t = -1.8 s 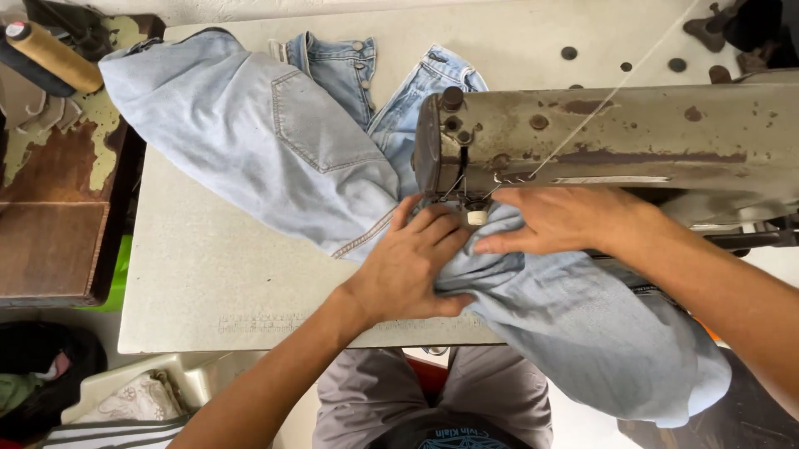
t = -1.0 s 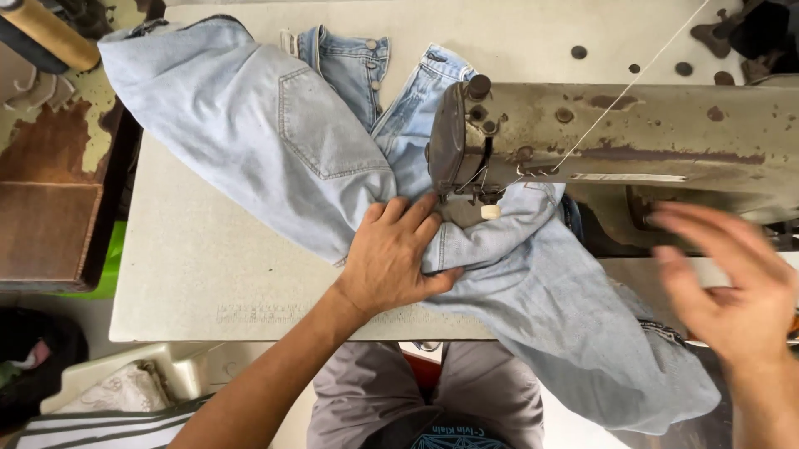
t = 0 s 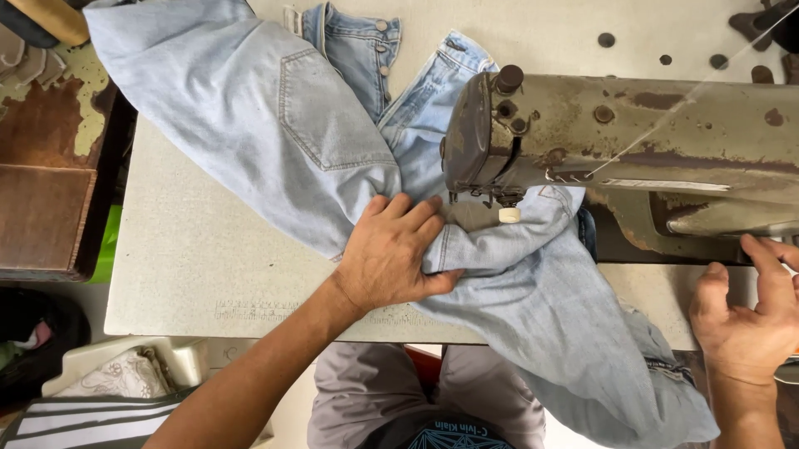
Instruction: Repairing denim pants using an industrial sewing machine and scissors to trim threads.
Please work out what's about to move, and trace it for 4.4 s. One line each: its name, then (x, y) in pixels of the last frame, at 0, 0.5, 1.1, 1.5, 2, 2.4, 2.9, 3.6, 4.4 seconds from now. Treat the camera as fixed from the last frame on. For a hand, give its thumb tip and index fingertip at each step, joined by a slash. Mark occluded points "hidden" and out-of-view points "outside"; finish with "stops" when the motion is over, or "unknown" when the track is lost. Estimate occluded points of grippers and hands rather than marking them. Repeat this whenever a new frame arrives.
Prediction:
light blue denim jeans: (443, 246) (442, 243) (437, 243) (435, 240) (430, 254) (427, 238) (422, 251) (415, 255) (410, 242)
left hand: (464, 280)/(434, 230) (464, 271)/(431, 227) (459, 274)/(428, 227) (459, 265)/(428, 221) (452, 281)/(420, 237) (450, 265)/(417, 224) (442, 280)/(411, 239) (439, 281)/(406, 242) (435, 269)/(400, 230)
right hand: (722, 272)/(745, 243) (728, 262)/(726, 243) (726, 270)/(745, 245) (728, 263)/(727, 244) (725, 269)/(746, 244) (725, 263)/(730, 244) (728, 270)/(748, 245) (725, 260)/(731, 243) (730, 262)/(733, 243)

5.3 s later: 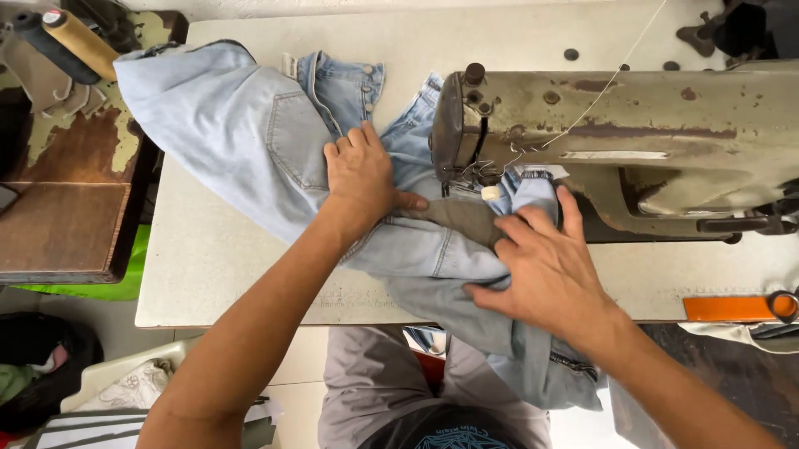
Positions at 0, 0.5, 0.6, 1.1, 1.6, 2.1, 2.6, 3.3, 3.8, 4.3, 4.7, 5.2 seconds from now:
light blue denim jeans: (406, 247) (403, 242) (404, 240) (402, 256) (409, 262) (403, 260) (397, 262) (387, 259) (384, 253) (380, 257) (378, 252) (372, 258)
left hand: (425, 211)/(367, 131) (434, 179)/(379, 104) (432, 172)/(403, 96) (410, 165)/(406, 153) (424, 200)/(402, 179) (416, 190)/(395, 178) (412, 198)/(394, 188) (409, 196)/(387, 183) (405, 190)/(387, 178) (403, 197)/(383, 182) (399, 190)/(381, 181) (398, 198)/(378, 187)
right hand: (464, 287)/(500, 256) (444, 279)/(466, 201) (442, 272)/(463, 197) (459, 277)/(458, 204) (601, 225)/(623, 193) (680, 235)/(684, 221) (676, 236)/(698, 215) (681, 234)/(685, 219) (682, 235)/(694, 218) (686, 236)/(688, 218) (683, 236)/(695, 217) (684, 238)/(685, 219)

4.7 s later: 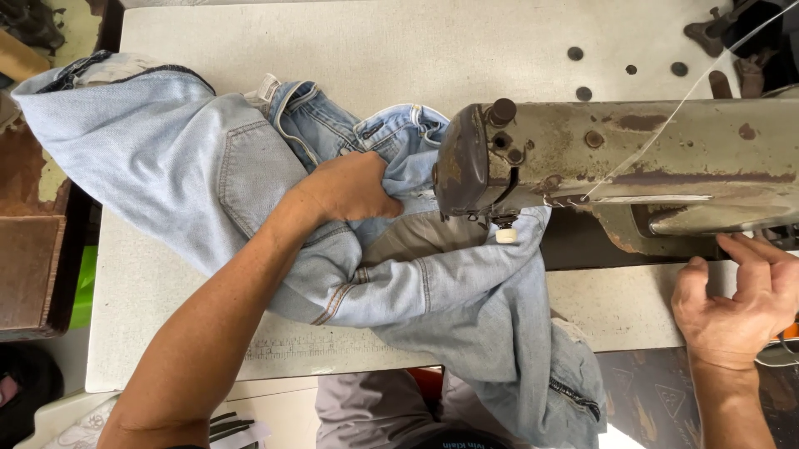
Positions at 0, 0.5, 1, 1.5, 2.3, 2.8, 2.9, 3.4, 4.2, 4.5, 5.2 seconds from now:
light blue denim jeans: (378, 284) (371, 292) (368, 286) (365, 292) (359, 296) (358, 289) (357, 292) (352, 292) (357, 302) (380, 297) (391, 301)
left hand: (399, 214)/(377, 203) (398, 224)/(374, 210) (392, 214)/(371, 202) (389, 224)/(366, 210) (383, 226)/(363, 213) (379, 219)/(352, 212) (379, 221)/(353, 212) (375, 219)/(354, 210) (371, 217)/(366, 201) (408, 227)/(367, 208) (421, 223)/(407, 195)
right hand: (704, 260)/(718, 240) (703, 260)/(705, 239) (702, 259)/(716, 239) (700, 259)/(710, 240) (702, 260)/(712, 239) (700, 258)/(706, 240) (702, 258)/(706, 240) (704, 263)/(728, 240) (490, 305)/(481, 273) (469, 324)/(503, 277) (570, 278)/(593, 229)

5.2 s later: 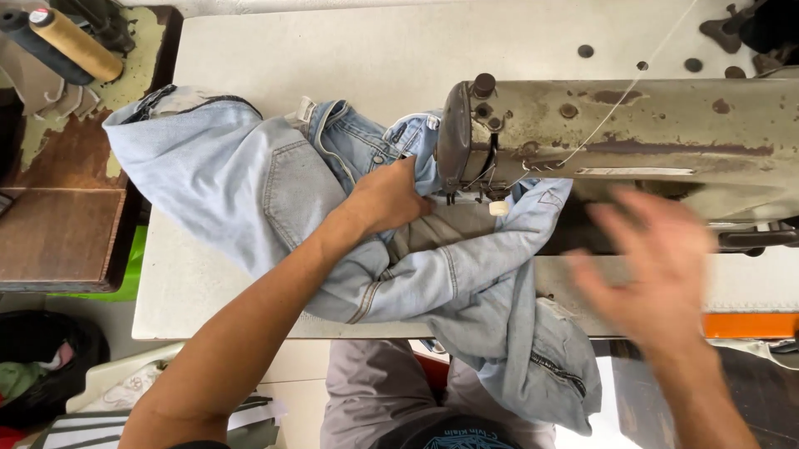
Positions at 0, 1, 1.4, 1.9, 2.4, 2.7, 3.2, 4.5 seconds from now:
light blue denim jeans: (399, 277) (395, 275) (392, 277) (390, 271) (381, 280) (381, 276) (376, 283) (372, 280)
left hand: (430, 205)/(419, 180) (411, 196)/(413, 183) (410, 202)/(408, 189) (410, 191)/(404, 179) (410, 205)/(399, 190) (411, 198)/(399, 183) (406, 208)/(393, 193) (422, 212)/(390, 189)
right hand: (568, 256)/(591, 209) (695, 255)/(728, 224) (703, 254)/(712, 227) (701, 255)/(725, 227) (711, 257)/(718, 229) (707, 257)/(733, 225) (718, 265)/(716, 230) (448, 287)/(470, 243)

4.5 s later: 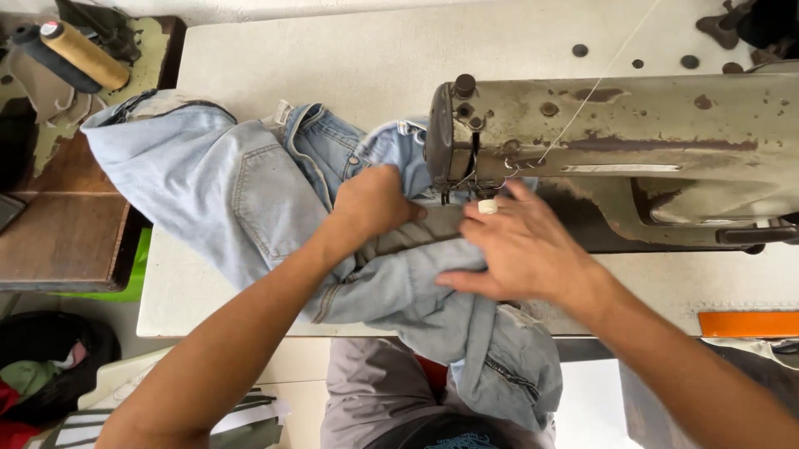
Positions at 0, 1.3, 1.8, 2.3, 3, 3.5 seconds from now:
right hand: (446, 285)/(468, 241) (686, 254)/(697, 226) (686, 254)/(713, 221) (702, 257)/(701, 225) (707, 265)/(702, 226) (701, 262)/(718, 223)

